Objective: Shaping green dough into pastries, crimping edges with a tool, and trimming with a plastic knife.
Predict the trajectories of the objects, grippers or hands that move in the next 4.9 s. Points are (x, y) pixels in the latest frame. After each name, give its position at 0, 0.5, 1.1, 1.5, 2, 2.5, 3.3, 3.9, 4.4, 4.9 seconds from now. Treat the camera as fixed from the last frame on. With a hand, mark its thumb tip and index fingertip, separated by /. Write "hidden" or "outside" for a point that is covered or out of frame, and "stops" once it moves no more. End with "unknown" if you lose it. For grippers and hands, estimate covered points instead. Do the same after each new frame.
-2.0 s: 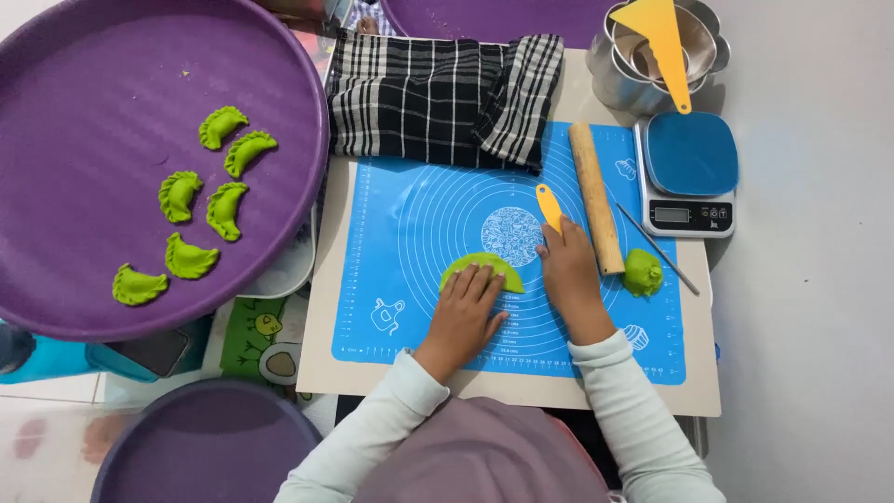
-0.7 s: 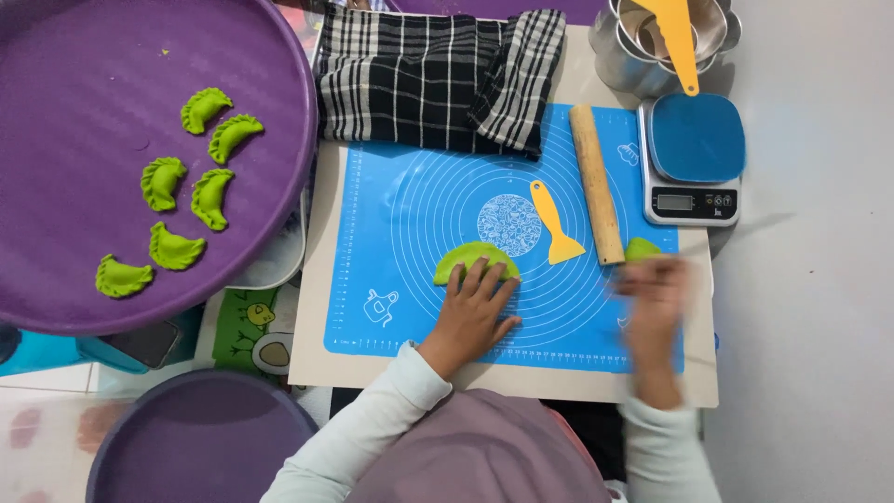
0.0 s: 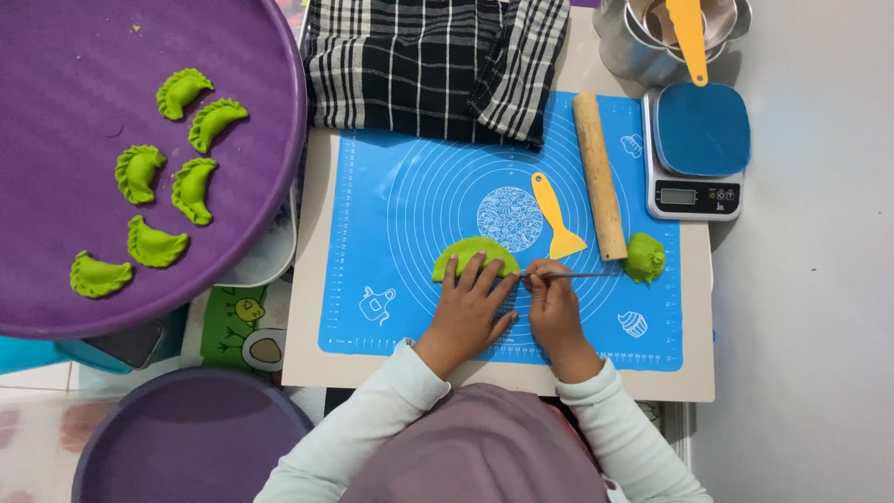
thin metal crimping stick: (568, 275) (565, 274) (562, 274) (571, 261) (572, 253) (569, 257) (560, 254) (565, 258) (569, 224) (570, 231)
right hand: (539, 273)/(539, 275) (537, 269)/(535, 274) (531, 267)/(534, 270) (533, 259)/(536, 262) (532, 254)/(535, 258) (531, 254)/(533, 259) (527, 251)/(528, 255) (529, 251)/(532, 254) (523, 239)/(529, 240) (524, 240)/(529, 243)

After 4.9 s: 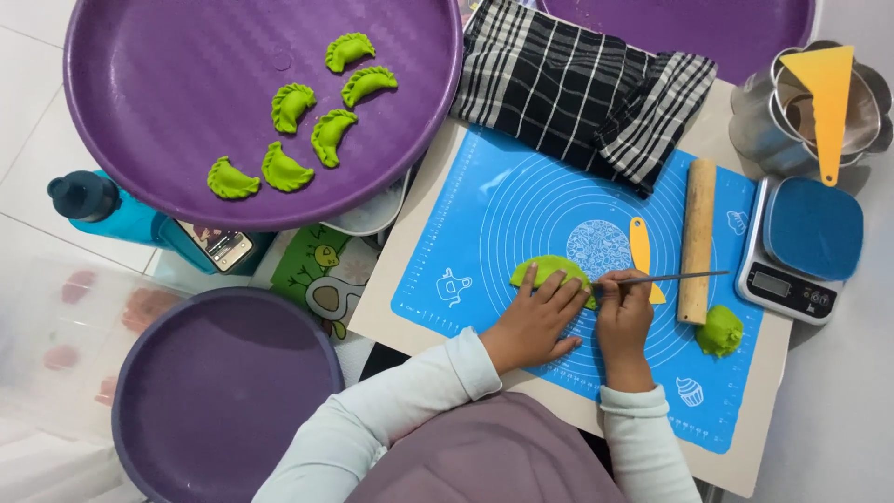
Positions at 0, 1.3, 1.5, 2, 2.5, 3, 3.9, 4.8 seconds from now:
thin metal crimping stick: (661, 278) (650, 273) (633, 276) (629, 271) (641, 255) (632, 261) (641, 250) (616, 257)
left hand: (580, 338)/(587, 293) (580, 339)/(586, 289) (581, 338)/(585, 290) (582, 340)/(587, 289) (582, 341)/(585, 282) (582, 341)/(585, 283) (582, 341)/(585, 277) (577, 326)/(576, 273)
right hand: (610, 274)/(613, 278) (603, 268)/(606, 275) (594, 270)/(595, 275) (589, 267)/(594, 274) (595, 258)/(601, 264) (583, 260)/(590, 263) (589, 252)/(592, 256) (576, 257)/(578, 260)

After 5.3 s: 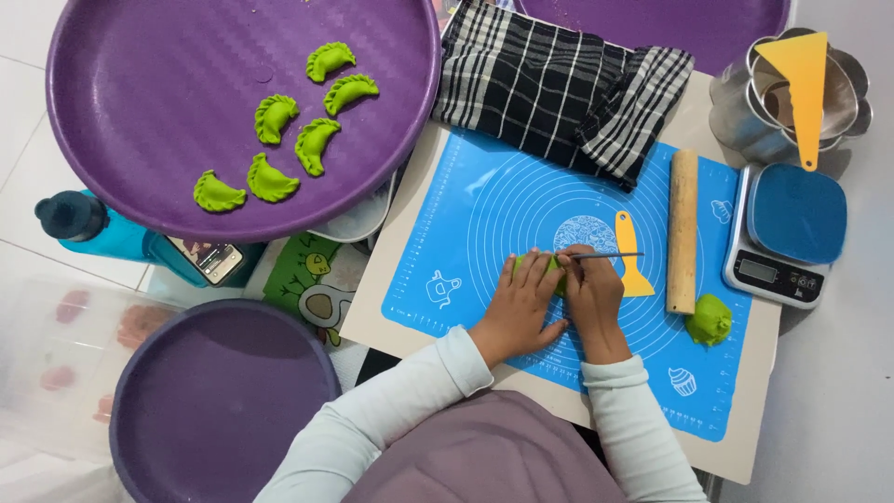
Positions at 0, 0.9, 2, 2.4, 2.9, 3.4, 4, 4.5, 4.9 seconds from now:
thin metal crimping stick: (602, 256) (605, 261) (603, 260) (613, 236) (599, 247) (572, 258) (556, 261) stops
left hand: (566, 322)/(562, 271) (562, 323)/(563, 271) (538, 314)/(521, 264) (538, 315)/(524, 258) (539, 314)/(527, 260) (537, 315)/(524, 261) (537, 322)/(521, 272) (539, 330)/(520, 275) (533, 330)/(525, 282)
right hand: (561, 255)/(563, 257) (558, 252)/(557, 254) (554, 253)/(554, 256) (562, 242)/(559, 248) (549, 247)/(548, 250) (536, 253)/(536, 257) (522, 257)/(523, 257) stops

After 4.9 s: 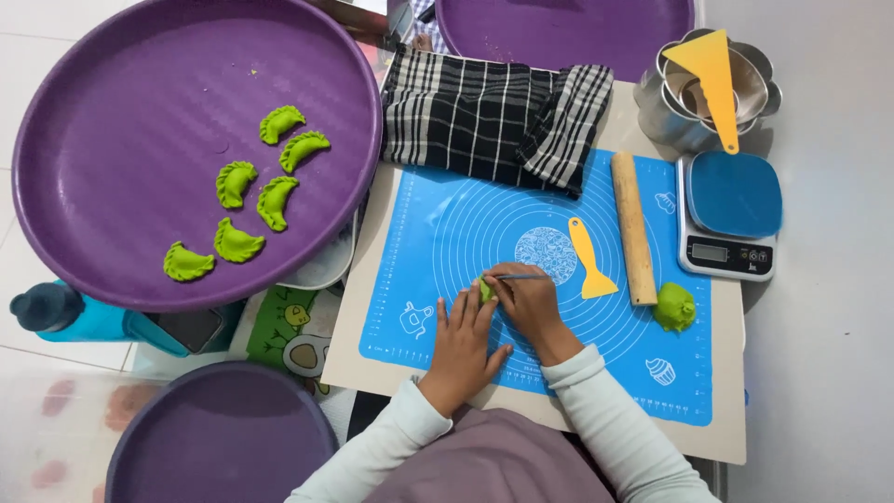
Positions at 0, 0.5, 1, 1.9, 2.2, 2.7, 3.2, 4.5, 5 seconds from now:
small yellow plastic scraper knife: (588, 260) (588, 260) (588, 260) (588, 260) (588, 260) (588, 260) (588, 260) (587, 255) (570, 274)
thin metal crimping stick: (515, 277) (522, 268) (520, 278) (513, 286) (511, 291) (512, 297) (512, 290) (605, 203) (605, 203)
left hand: (511, 344)/(495, 299) (508, 348)/(487, 292) (504, 345)/(470, 284) (500, 342)/(462, 281) (491, 335)/(458, 284) (488, 326)/(430, 277) (481, 324)/(427, 277) (531, 260)/(532, 255) (532, 247)/(535, 244)
right hand: (486, 276)/(487, 276) (484, 277)/(487, 276) (482, 282)/(485, 282) (477, 286)/(478, 285) (475, 287)/(476, 286) (477, 290)/(477, 289) (476, 294)/(481, 296) (580, 276)/(599, 262) (582, 277)/(583, 266)

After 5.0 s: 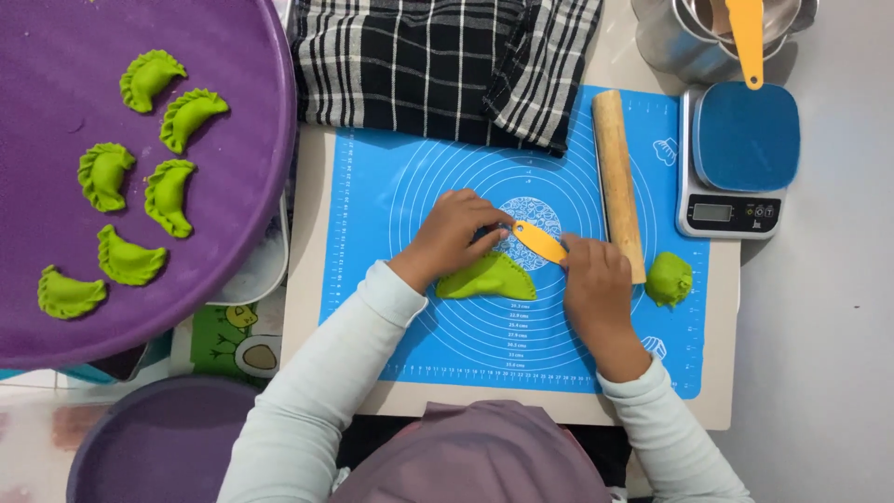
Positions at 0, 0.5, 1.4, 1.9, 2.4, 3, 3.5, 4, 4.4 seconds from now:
small yellow plastic scraper knife: (552, 250) (562, 265) (571, 281) (559, 278) (560, 273) (553, 267) (547, 246) (552, 243) (526, 245)
left hand: (508, 231)/(511, 226) (508, 230)/(511, 225) (508, 231)/(510, 224) (508, 231)/(510, 224) (508, 230)/(511, 224) (507, 229)/(510, 224) (506, 222)/(510, 221) (500, 211)/(511, 217) (495, 203)/(513, 210)
right hand: (567, 255)/(568, 240) (562, 277)/(570, 267) (556, 276)/(559, 268) (548, 271)/(546, 267) (546, 269)/(543, 263) (538, 264)/(531, 263) (533, 244)/(522, 248) (541, 240)/(528, 243) (515, 247)/(517, 252)

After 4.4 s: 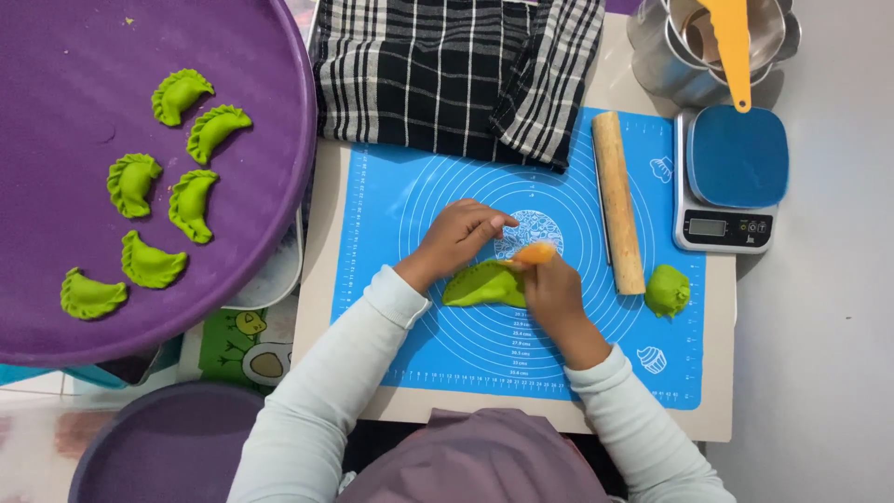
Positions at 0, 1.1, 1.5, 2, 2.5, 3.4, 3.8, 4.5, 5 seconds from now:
small yellow plastic scraper knife: (529, 256) (498, 251) (502, 245) (500, 249) (483, 267) (464, 309) (480, 301) (478, 292) (473, 293)
left hand: (501, 214)/(518, 222) (442, 211)/(479, 205) (442, 212)/(478, 205) (441, 209)/(478, 203) (440, 209)/(476, 204) (439, 207)/(477, 204) (439, 207)/(477, 204) (412, 200)/(458, 189) (408, 199)/(452, 186)
right hand: (518, 258)/(520, 264) (493, 252)/(488, 258) (498, 248)/(489, 257) (495, 249)/(484, 257) (477, 260)/(472, 265) (449, 295)/(449, 295) (455, 316)/(459, 295) (449, 296)/(465, 285) (450, 293)/(465, 285)

